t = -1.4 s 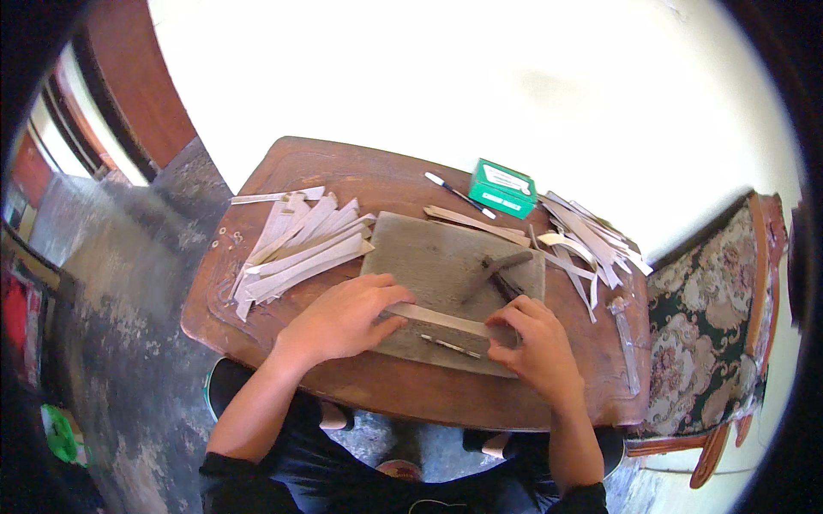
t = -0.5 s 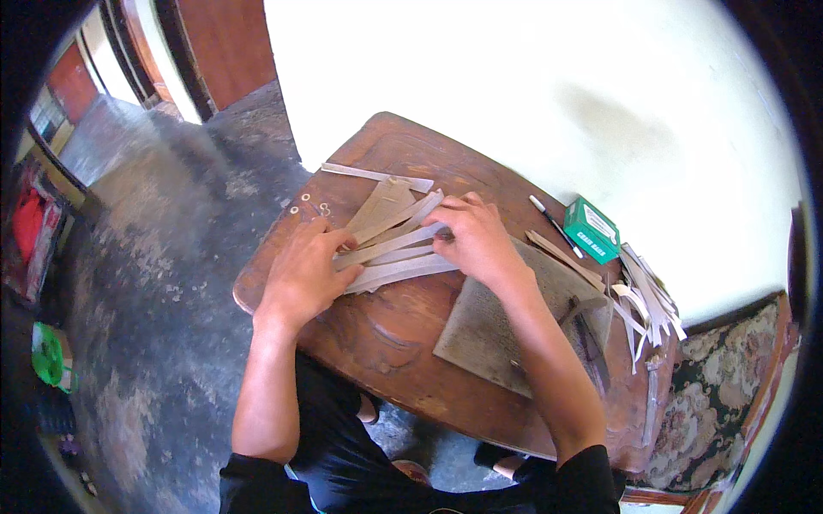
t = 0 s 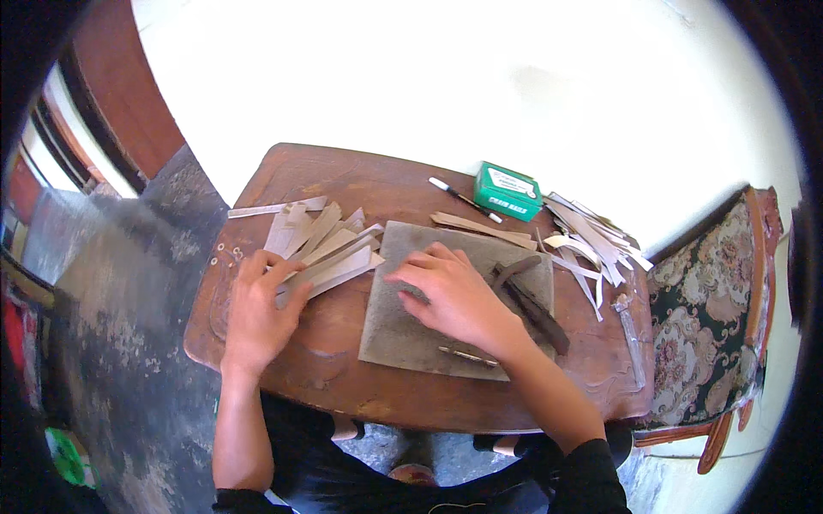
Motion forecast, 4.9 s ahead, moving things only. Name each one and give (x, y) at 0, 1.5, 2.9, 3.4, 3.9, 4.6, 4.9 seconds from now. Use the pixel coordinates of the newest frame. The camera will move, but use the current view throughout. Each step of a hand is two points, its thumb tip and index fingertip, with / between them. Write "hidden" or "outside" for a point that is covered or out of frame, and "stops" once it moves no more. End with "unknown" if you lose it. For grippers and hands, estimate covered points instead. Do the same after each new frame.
tan tapered leather strip: (328, 258) (312, 265) stops
tan tapered leather strip: (484, 230) (483, 252) (472, 332) (471, 332) (481, 335) stops
thin metal hole punch: (468, 356) (468, 356) (455, 299) (435, 291) (442, 303) stops
hammer with dark handle: (525, 298) (525, 298) (525, 298) (525, 298) (525, 298) (532, 285) (543, 286)
left hand: (307, 288)/(301, 270) (452, 248)/(459, 235) (447, 312)/(446, 303) (432, 298)/(426, 286) (441, 313)/(442, 302) stops
right hand: (409, 297)/(394, 280) (514, 279)/(511, 266) (500, 356)/(498, 345) (501, 355)/(497, 344) (514, 341)/(514, 325) (529, 304)/(533, 297) (533, 318)/(532, 290)

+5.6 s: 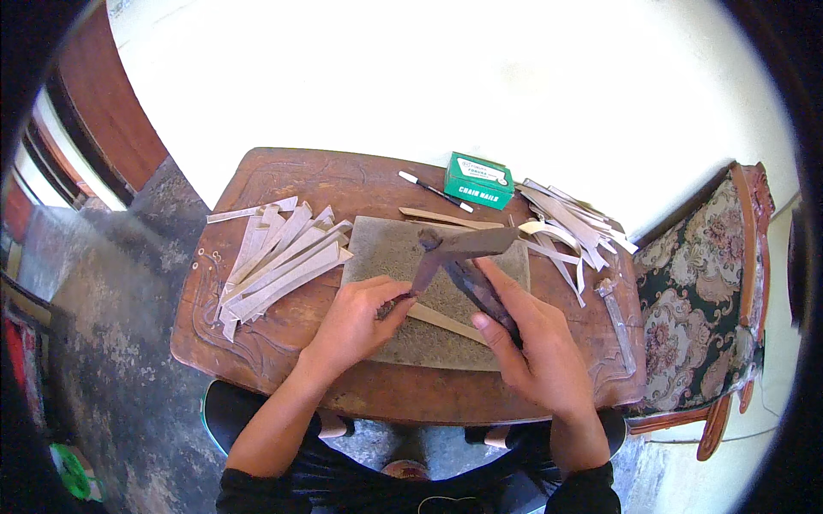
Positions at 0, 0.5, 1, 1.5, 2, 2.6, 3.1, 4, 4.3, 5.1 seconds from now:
thin metal hole punch: (405, 299) (404, 300) (404, 301) (398, 284) (399, 287) (411, 295) (412, 297) (412, 301) (412, 302) (401, 288)
hammer with dark handle: (468, 278) (464, 275) (470, 281) (478, 268) (468, 270) (481, 269) (486, 277) (473, 286) (474, 287) (480, 277)
right hand: (482, 325)/(489, 254) (476, 321)/(479, 254) (476, 321)/(480, 265) (472, 273)/(455, 273) (464, 278)/(445, 281) (474, 282)/(461, 277) (482, 319)/(492, 284) (471, 328)/(481, 294) (474, 328)/(483, 295) (474, 293)/(461, 294)

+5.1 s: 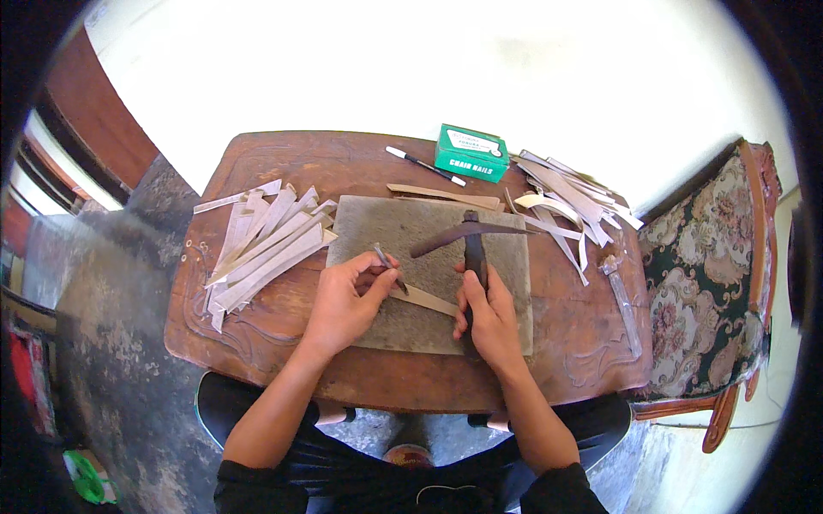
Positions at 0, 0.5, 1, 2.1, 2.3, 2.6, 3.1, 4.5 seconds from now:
thin metal hole punch: (391, 269) (394, 269) (411, 275) (410, 278) (412, 276) (412, 277) (406, 279) (395, 269)
hammer with dark handle: (475, 254) (473, 255) (488, 255) (473, 259) (490, 254) (496, 257) (493, 245) (473, 253)
left hand: (394, 276)/(394, 273) (396, 279)/(395, 272) (410, 290)/(408, 275) (410, 291)/(410, 276) (410, 292)/(409, 276) (411, 292)/(410, 276) (408, 289)/(407, 277) (399, 277)/(400, 275)
right hand: (469, 272)/(455, 273) (468, 272)/(455, 273) (479, 284)/(471, 273) (473, 303)/(484, 264) (479, 304)/(491, 266) (477, 307)/(489, 270) (480, 280)/(479, 267) (468, 269)/(454, 270)

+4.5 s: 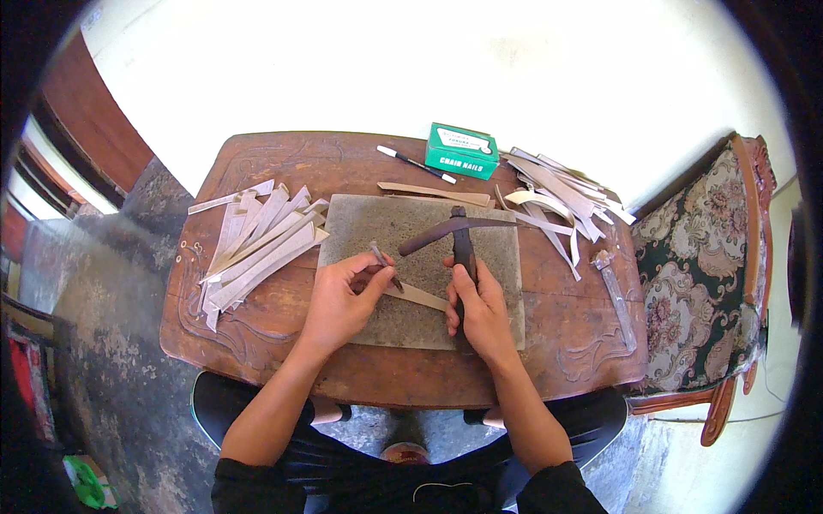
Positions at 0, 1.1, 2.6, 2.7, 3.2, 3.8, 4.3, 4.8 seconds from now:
thin metal hole punch: (386, 266) (411, 277) (411, 277) (410, 280) (387, 265) (392, 269) (401, 268) (417, 279)
hammer with dark handle: (463, 249) (489, 251) (489, 257) (492, 261) (477, 249) (472, 251) (472, 251) (490, 254)
left hand: (390, 274)/(391, 272) (410, 291)/(410, 273) (408, 292)/(407, 276) (407, 295)/(406, 279) (389, 270)/(391, 266) (395, 273)/(396, 270) (405, 281)/(400, 272) (418, 291)/(414, 276)
right hand: (458, 265)/(444, 267) (489, 292)/(497, 263) (481, 298)/(491, 265) (470, 306)/(482, 271) (475, 264)/(455, 258) (468, 267)/(451, 261) (467, 268)/(451, 262) (481, 279)/(471, 270)

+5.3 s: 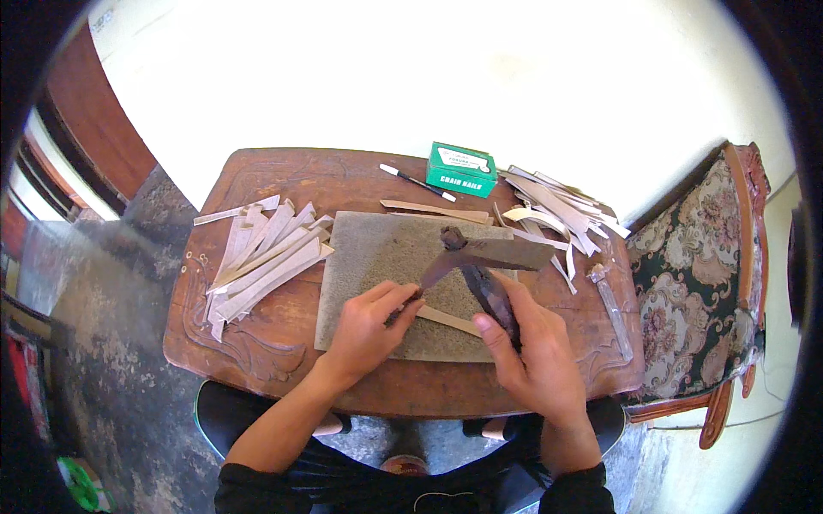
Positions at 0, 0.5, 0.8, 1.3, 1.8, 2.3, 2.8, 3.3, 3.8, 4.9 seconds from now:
thin metal hole punch: (417, 296) (414, 295) (415, 294) (412, 296) (394, 281) (402, 286) (416, 290) (428, 295) (423, 297) (418, 285)
hammer with dark handle: (480, 280) (475, 281) (477, 282) (476, 278) (470, 265) (469, 264) (469, 264) (503, 261) (483, 281) (495, 251)
left hand: (419, 306)/(414, 291) (418, 306)/(414, 290) (417, 306)/(412, 290) (416, 306)/(413, 291) (399, 287)/(399, 285) (406, 293)/(404, 290) (417, 305)/(416, 290) (426, 309)/(425, 293) (425, 308)/(423, 292) (422, 301)/(420, 286)
right hand: (479, 320)/(491, 277) (474, 320)/(485, 283) (478, 322)/(487, 282) (473, 317)/(487, 284) (465, 279)/(450, 278) (464, 279)/(451, 278) (465, 279)/(450, 278) (494, 289)/(488, 278) (486, 317)/(496, 280) (490, 272)/(471, 271)

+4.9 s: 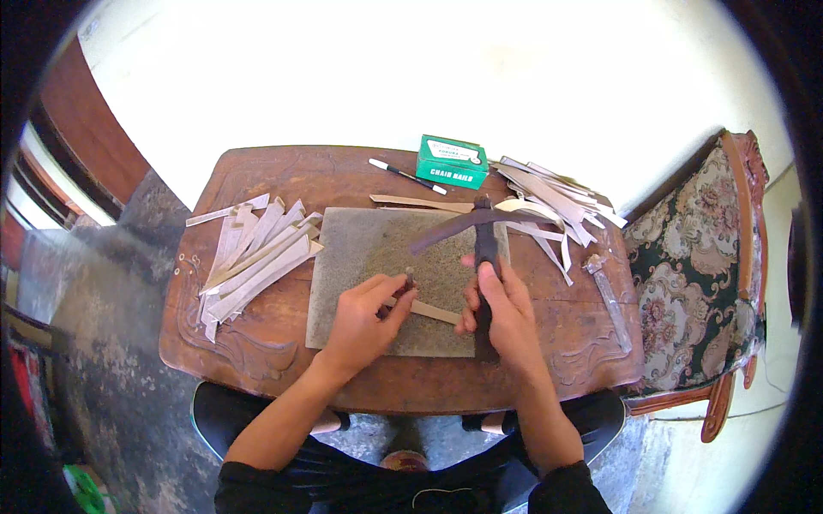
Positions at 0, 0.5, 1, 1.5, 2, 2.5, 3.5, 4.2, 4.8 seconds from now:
thin metal hole punch: (409, 280) (400, 284) (404, 286) (422, 287) (422, 290) (423, 290) (416, 282) (407, 289) (420, 283)
hammer with dark handle: (486, 244) (466, 258) (465, 258) (466, 258) (497, 268) (505, 274) (495, 248) (475, 265) (475, 262)
right hand: (481, 266)/(462, 265) (464, 271)/(445, 271) (462, 272)/(444, 271) (464, 272)/(447, 271) (488, 308)/(497, 277) (492, 317)/(504, 276) (491, 270)/(471, 267) (473, 280)/(455, 277) (470, 276)/(453, 272)

